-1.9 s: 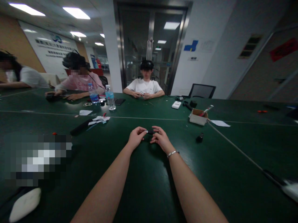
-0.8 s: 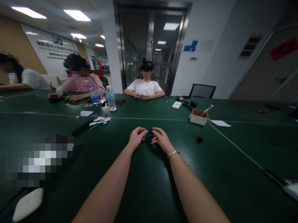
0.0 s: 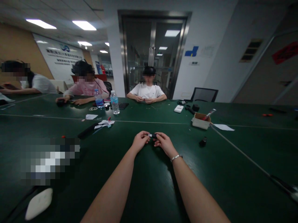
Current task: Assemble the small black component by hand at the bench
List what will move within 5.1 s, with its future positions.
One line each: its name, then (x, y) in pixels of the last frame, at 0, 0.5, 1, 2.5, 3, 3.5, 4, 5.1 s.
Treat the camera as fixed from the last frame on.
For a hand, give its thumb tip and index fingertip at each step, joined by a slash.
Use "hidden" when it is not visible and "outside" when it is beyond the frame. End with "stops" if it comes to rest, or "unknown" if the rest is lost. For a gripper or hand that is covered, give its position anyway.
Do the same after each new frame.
left hand: (150, 136)/(150, 134) (149, 135)/(149, 132) (151, 137)/(151, 134) (149, 133)/(150, 135) (150, 133)/(149, 139) (149, 132)/(148, 141) (149, 133)/(149, 140) (152, 136)/(150, 136)

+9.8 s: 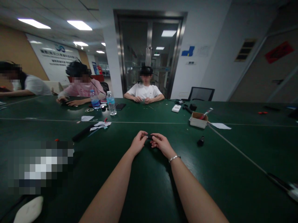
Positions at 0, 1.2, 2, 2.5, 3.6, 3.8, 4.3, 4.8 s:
right hand: (152, 137)/(151, 135) (152, 137)/(151, 135) (152, 140)/(153, 129) (153, 136)/(151, 133) (153, 138)/(152, 132) (153, 137)/(154, 129) (152, 138)/(151, 134) (153, 133)/(151, 135)

